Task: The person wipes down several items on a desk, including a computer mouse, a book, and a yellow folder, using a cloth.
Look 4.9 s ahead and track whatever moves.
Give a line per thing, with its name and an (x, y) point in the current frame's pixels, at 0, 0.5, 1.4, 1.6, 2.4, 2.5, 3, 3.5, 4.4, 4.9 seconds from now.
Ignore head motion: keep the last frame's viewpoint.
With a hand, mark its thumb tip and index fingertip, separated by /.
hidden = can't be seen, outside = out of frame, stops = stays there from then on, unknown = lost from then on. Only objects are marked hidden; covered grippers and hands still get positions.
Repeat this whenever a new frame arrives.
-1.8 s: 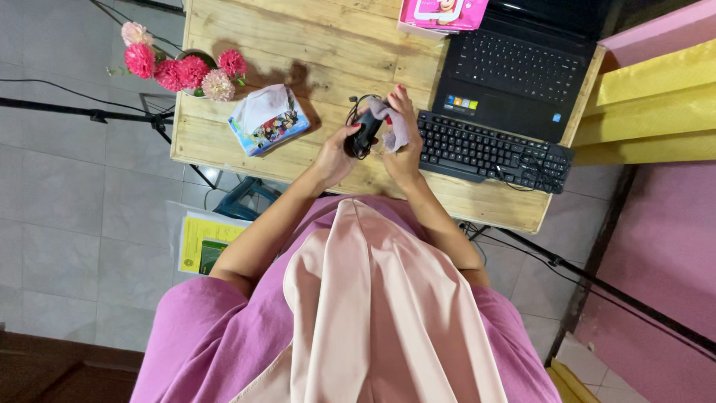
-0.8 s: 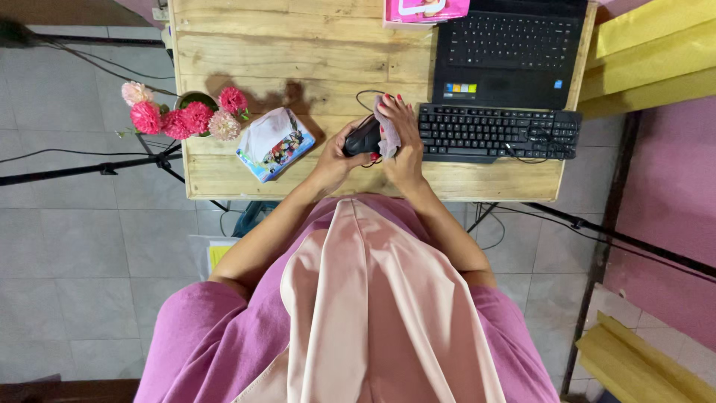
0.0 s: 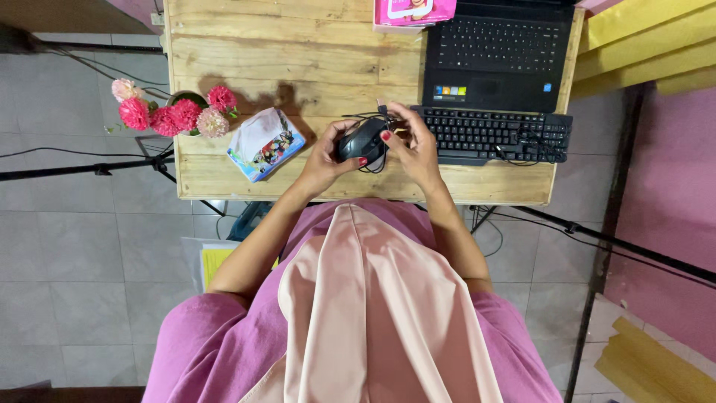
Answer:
black wired computer mouse: (362, 141) (377, 133) (389, 151) (396, 170) (394, 130) (393, 134) (391, 146) (392, 133) (386, 104) (408, 166)
left hand: (364, 162)/(356, 122) (370, 147)/(362, 113) (376, 159)/(382, 121) (384, 175)/(389, 139) (385, 160)/(376, 124) (386, 164)/(378, 117) (393, 171)/(376, 129) (374, 146)/(384, 112) (372, 123)/(375, 103) (389, 178)/(401, 150)
right hand: (384, 135)/(391, 107) (382, 163)/(380, 152) (405, 149)/(413, 107) (402, 139)/(400, 105) (401, 152)/(409, 111) (402, 155)/(413, 112) (450, 114)/(455, 110) (424, 128)/(428, 119) (407, 213)/(396, 202) (432, 135)/(432, 126)

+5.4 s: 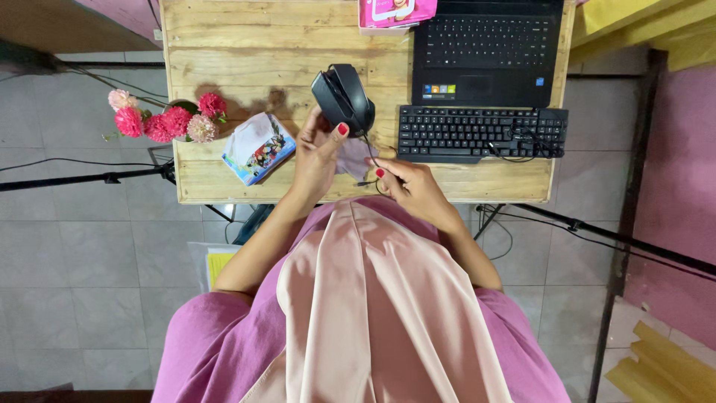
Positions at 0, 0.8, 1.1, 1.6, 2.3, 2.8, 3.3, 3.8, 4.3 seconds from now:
black wired computer mouse: (342, 101) (388, 155) (361, 123) (344, 105) (384, 165) (386, 166) (344, 109) (361, 121) (376, 160)
left hand: (347, 129)/(339, 99) (369, 178)/(375, 141) (356, 149)/(356, 117) (344, 126)/(337, 100) (367, 181)/(379, 148) (369, 179)/(386, 153) (334, 128)/(344, 113) (354, 142)/(346, 106) (358, 167)/(378, 142)
right hand: (384, 173)/(373, 159) (401, 115)/(398, 117) (383, 144)/(375, 147) (389, 186)/(375, 174) (401, 150)/(411, 139) (404, 126)/(402, 128) (384, 162)/(373, 143) (400, 172)/(381, 162) (399, 134)/(398, 125)

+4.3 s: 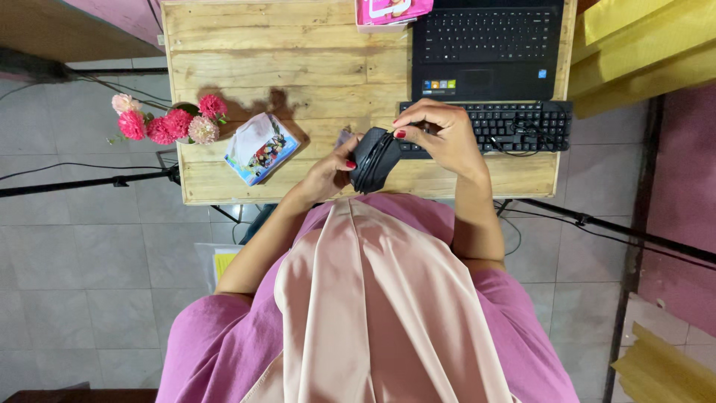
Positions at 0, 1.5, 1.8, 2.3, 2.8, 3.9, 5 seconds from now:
black wired computer mouse: (375, 160) (351, 154) (351, 156) (355, 158) (356, 158) (359, 149) (362, 138)
left hand: (357, 167)/(377, 142) (342, 156)/(363, 131) (342, 157)/(360, 130) (354, 159)/(365, 140) (366, 155)/(366, 133) (368, 158)/(367, 125) (360, 139)/(356, 112)
right hand: (396, 133)/(395, 124) (372, 152)/(378, 143) (373, 151)/(376, 132) (372, 158)/(376, 144) (368, 156)/(374, 140) (374, 158)/(390, 144) (373, 144)/(368, 125)

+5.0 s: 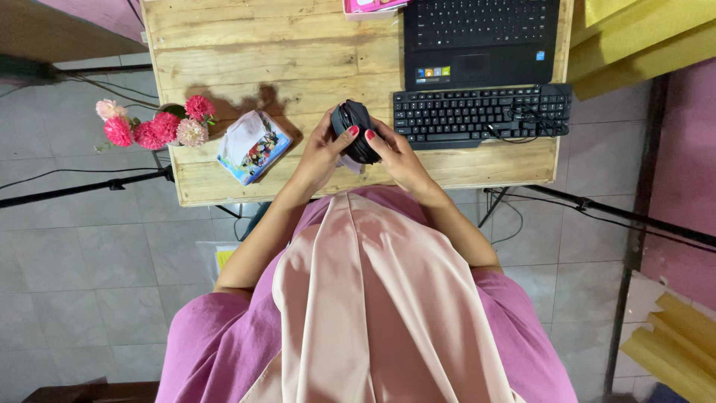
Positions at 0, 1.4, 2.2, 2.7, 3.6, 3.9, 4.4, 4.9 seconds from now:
left hand: (354, 132)/(349, 104) (328, 107)/(326, 101) (322, 106)/(332, 102) (323, 105)/(334, 100) (339, 108)/(317, 99) (346, 110)/(318, 98) (336, 105)/(341, 97) (333, 96)/(325, 99)
right hand: (366, 137)/(361, 117) (354, 155)/(379, 120) (354, 161)/(391, 135) (355, 158)/(390, 145) (355, 159)/(380, 134) (356, 159)/(378, 137) (353, 162)/(384, 139) (352, 161)/(380, 143)

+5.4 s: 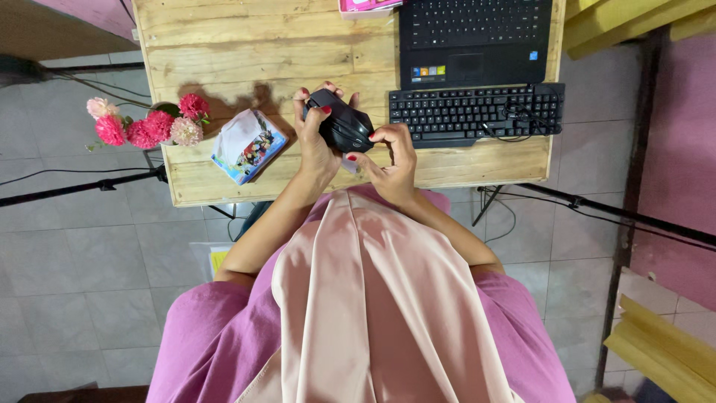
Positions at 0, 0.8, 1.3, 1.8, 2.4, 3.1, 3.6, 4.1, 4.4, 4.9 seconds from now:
black wired computer mouse: (341, 122) (347, 122) (360, 135) (413, 122) (434, 124) (482, 117) (405, 109) (382, 112) (383, 112) (392, 111)
small mauve cloth: (350, 165) (350, 165) (350, 165) (350, 165) (350, 165) (350, 165) (350, 165) (350, 165) (350, 165) (367, 137)
left hand: (327, 111)/(311, 95) (326, 104)/(318, 96) (333, 110)/(351, 105) (328, 140)/(339, 136) (338, 137)/(350, 136) (335, 139)/(346, 137) (340, 141)/(351, 137) (336, 143)/(347, 139) (338, 140)/(348, 137) (347, 139)/(353, 134)
right hand: (350, 155)/(374, 138) (341, 156)/(376, 112) (357, 157)/(372, 122) (404, 140)/(427, 117) (426, 139)/(455, 120) (470, 130)/(499, 118) (398, 126)/(423, 106) (372, 126)/(397, 101) (371, 130)/(402, 98) (575, 90)/(597, 104)

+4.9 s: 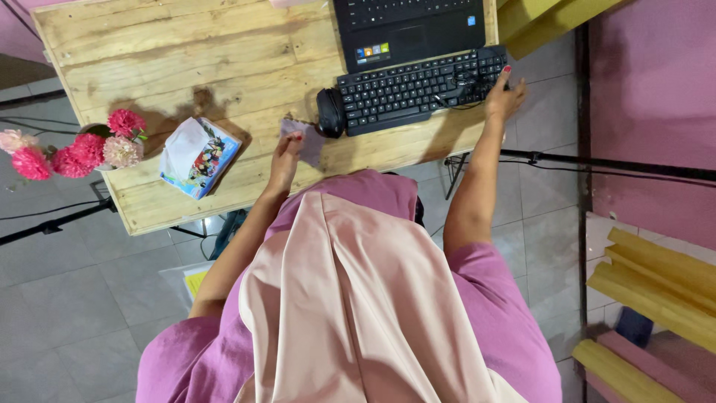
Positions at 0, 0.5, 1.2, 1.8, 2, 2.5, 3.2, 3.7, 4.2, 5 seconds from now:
small mauve cloth: (301, 141) (321, 144) (301, 163) (212, 211) (189, 154) (162, 162) (155, 158) (104, 135) (94, 101) (116, 97)
blue cartoon tissue pack: (199, 157) (199, 157) (199, 157) (165, 175) (166, 171) (213, 153) (240, 138) stops
pot of pink flowers: (93, 147) (93, 147) (93, 147) (93, 147) (93, 147) (93, 147) (77, 133) (48, 62) outside outside
left hand: (297, 141)/(302, 136) (334, 140)/(330, 127) (332, 170)/(324, 146) (208, 175)/(164, 176) (204, 178)/(143, 174) (222, 180)/(222, 178) (134, 134)/(79, 118) (108, 70)/(61, 62) (73, 12)/outside (217, 148)/(173, 104)
right hand: (507, 65)/(529, 76) (526, 61)/(519, 61) (392, 93)/(394, 81) (290, 184)/(264, 165) (269, 139)/(259, 108) (264, 144)/(253, 117) (263, 140)/(251, 118) (242, 133)/(234, 111) (239, 127)/(232, 105) (240, 120)/(240, 98)

